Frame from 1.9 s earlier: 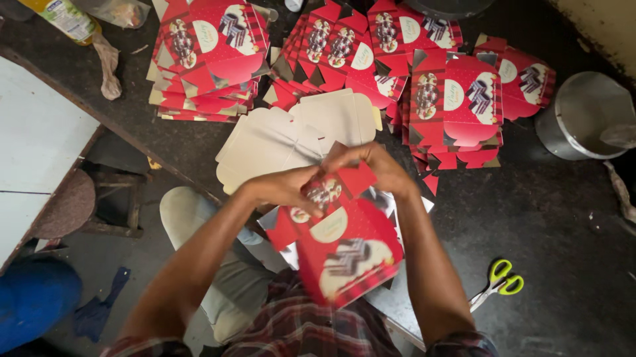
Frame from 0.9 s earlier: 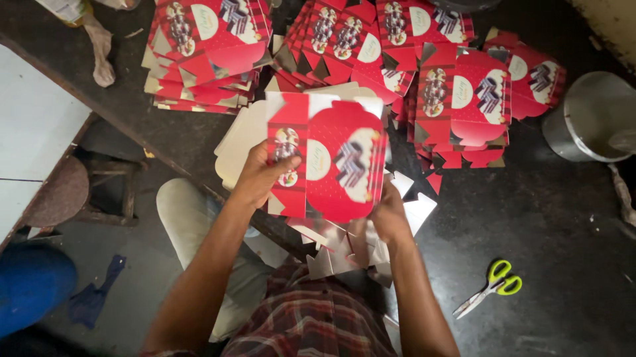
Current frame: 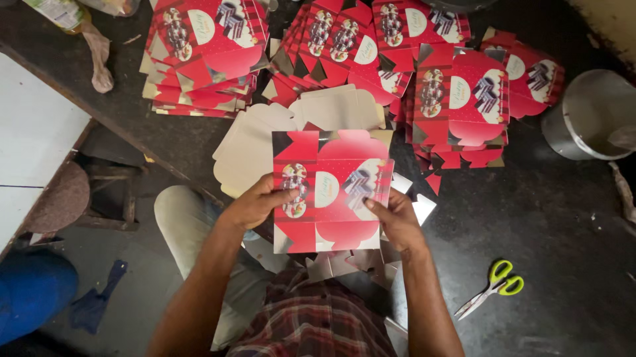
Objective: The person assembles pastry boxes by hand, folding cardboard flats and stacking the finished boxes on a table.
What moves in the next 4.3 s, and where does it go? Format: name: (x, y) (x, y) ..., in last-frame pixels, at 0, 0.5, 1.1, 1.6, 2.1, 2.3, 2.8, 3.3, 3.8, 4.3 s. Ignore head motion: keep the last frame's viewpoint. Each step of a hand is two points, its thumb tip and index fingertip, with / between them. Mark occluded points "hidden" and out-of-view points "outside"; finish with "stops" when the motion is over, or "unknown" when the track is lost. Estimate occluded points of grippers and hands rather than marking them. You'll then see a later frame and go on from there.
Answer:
red pastry box blank with silver lining: (331, 191) (475, 74) (465, 87) (450, 159) stops
red pastry box blank with silver lining: (253, 154) (253, 154) (253, 154) (316, 170) (290, 171) (286, 175) (277, 139) (279, 118) (254, 127) (258, 120)
left hand: (299, 192)/(308, 182) (266, 172)/(288, 161) (284, 162)/(298, 158) (267, 177)/(277, 175) (253, 183)/(265, 177) (246, 182)/(259, 177) (244, 173)/(297, 155) (265, 155)/(262, 151) (280, 175)/(291, 180) (280, 172)/(292, 181)
right hand: (368, 202)/(366, 192) (502, 110)/(508, 108) (480, 119)/(515, 112) (347, 177)/(365, 159) (353, 176)/(370, 154) (372, 165)/(381, 161) (394, 170)/(399, 159) (463, 178)/(446, 150) (360, 192)/(369, 174) (342, 212)/(339, 190)

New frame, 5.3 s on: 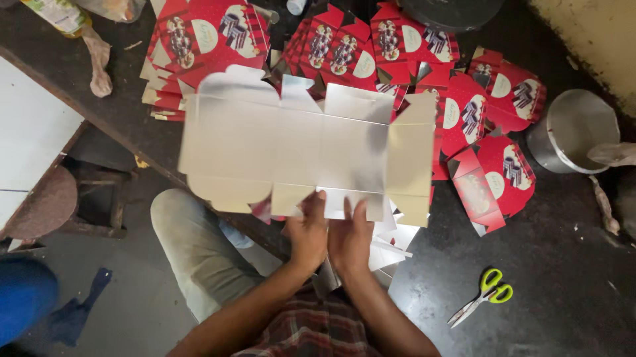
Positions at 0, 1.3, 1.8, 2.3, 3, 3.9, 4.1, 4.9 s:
red pastry box blank with silver lining: (308, 149) (309, 192) (377, 161) (386, 158) (366, 163) (370, 164) (365, 169) (354, 184)
left hand: (323, 195)/(322, 204) (215, 179)/(275, 160) (253, 188)/(277, 177) (261, 176)/(285, 169) (264, 170)/(293, 166) (266, 169)/(273, 169) (259, 166)/(269, 166) (266, 186)/(274, 175)
right hand: (369, 201)/(363, 183) (372, 227)/(357, 203) (436, 188)/(423, 174) (364, 208)/(365, 202) (368, 196)/(374, 184) (362, 203)/(360, 201) (350, 213)/(348, 212) (487, 229)/(462, 198)

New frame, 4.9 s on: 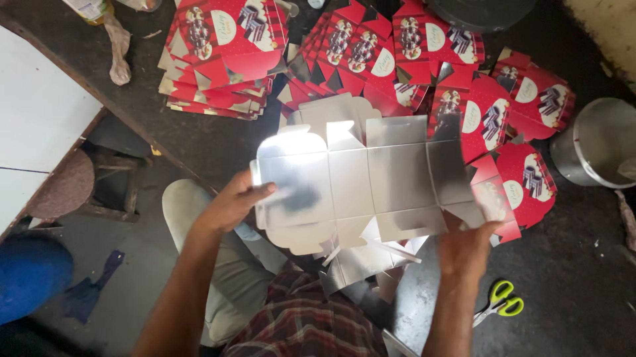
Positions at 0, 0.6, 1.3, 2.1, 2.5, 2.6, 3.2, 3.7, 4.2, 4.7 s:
red pastry box blank with silver lining: (363, 183) (364, 205) (360, 205) (362, 197) (367, 188) (368, 194) (361, 192) (347, 190) (340, 185) (363, 180)
left hand: (273, 185)/(282, 174) (264, 149)/(316, 148) (333, 152)/(337, 155) (286, 139)/(322, 141) (306, 174)/(345, 172) (340, 181)/(351, 166) (317, 187)/(338, 171) (329, 164)/(338, 174) (316, 157)/(329, 157) (301, 196)/(348, 199)
right hand: (502, 232)/(476, 200) (391, 165)/(410, 166) (389, 160)/(388, 145) (403, 173)/(402, 172) (403, 161)/(404, 165) (392, 161)/(394, 169) (398, 163)/(405, 176) (379, 173)/(383, 172) (378, 183)/(409, 158) (405, 187)/(414, 198)

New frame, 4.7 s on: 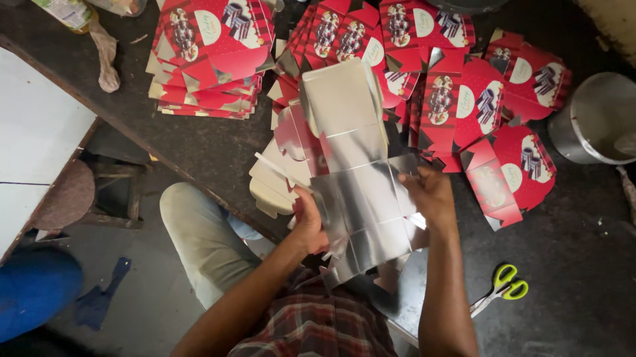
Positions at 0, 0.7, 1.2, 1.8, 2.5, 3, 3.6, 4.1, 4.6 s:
red pastry box blank with silver lining: (358, 171) (339, 151) (322, 148) (324, 135) (331, 140) (343, 135) (330, 148) (332, 145) (368, 170)
left hand: (295, 190)/(343, 191) (329, 206)/(342, 180) (309, 161)/(323, 156) (294, 190)/(336, 176) (320, 185)/(306, 168) (300, 190)/(305, 176) (308, 187)/(309, 172) (299, 188)/(306, 173) (311, 204)/(314, 184)
right hand: (400, 176)/(409, 187) (360, 187)/(375, 163) (418, 190)/(430, 170) (372, 197)/(369, 197) (384, 210)/(382, 199) (388, 222)/(389, 202) (366, 216)/(372, 198) (450, 192)/(412, 173) (388, 187)/(389, 181)

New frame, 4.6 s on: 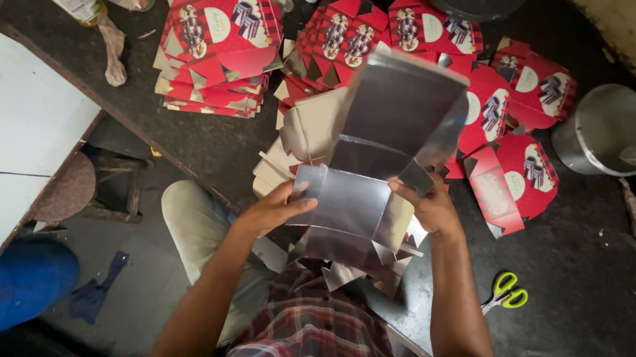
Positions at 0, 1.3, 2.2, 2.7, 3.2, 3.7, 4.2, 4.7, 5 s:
red pastry box blank with silver lining: (373, 169) (351, 190) (354, 166) (353, 172) (361, 162) (374, 180) (487, 135) (490, 130) (487, 123)
left hand: (315, 202)/(318, 182) (327, 185)/(321, 163) (318, 177)/(313, 154) (318, 185)/(318, 163) (316, 176)/(310, 155) (329, 190)/(333, 168) (324, 192)/(325, 178) (309, 189)/(313, 183) (322, 187)/(326, 182)
right hand: (393, 186)/(394, 180) (418, 153)/(421, 142) (423, 191)/(412, 186) (416, 192)/(417, 181) (409, 178)/(419, 169) (410, 189)/(430, 166) (508, 175)/(521, 162) (517, 161)/(548, 156) (378, 173)/(395, 166)

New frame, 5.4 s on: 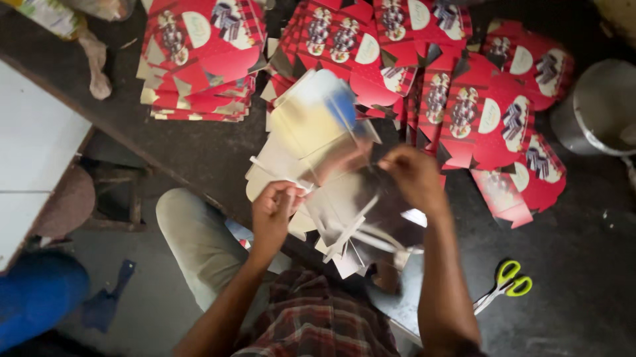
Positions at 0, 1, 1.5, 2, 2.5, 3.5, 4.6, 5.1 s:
red pastry box blank with silver lining: (343, 174) (354, 179) (344, 197) (334, 190) (367, 144) (385, 137) (327, 161) (327, 158)
left hand: (292, 188)/(296, 183) (302, 152)/(323, 157) (310, 177)/(319, 169) (276, 150)/(304, 152) (290, 183)/(294, 165) (296, 173)/(307, 167) (293, 173)/(286, 154) (286, 173)/(276, 143)
right hand: (381, 163)/(386, 164) (410, 151)/(427, 126) (404, 150)/(407, 156) (411, 147)/(403, 146) (441, 147)/(438, 128) (406, 162)/(404, 150) (382, 178)/(361, 174) (380, 178)/(379, 178)

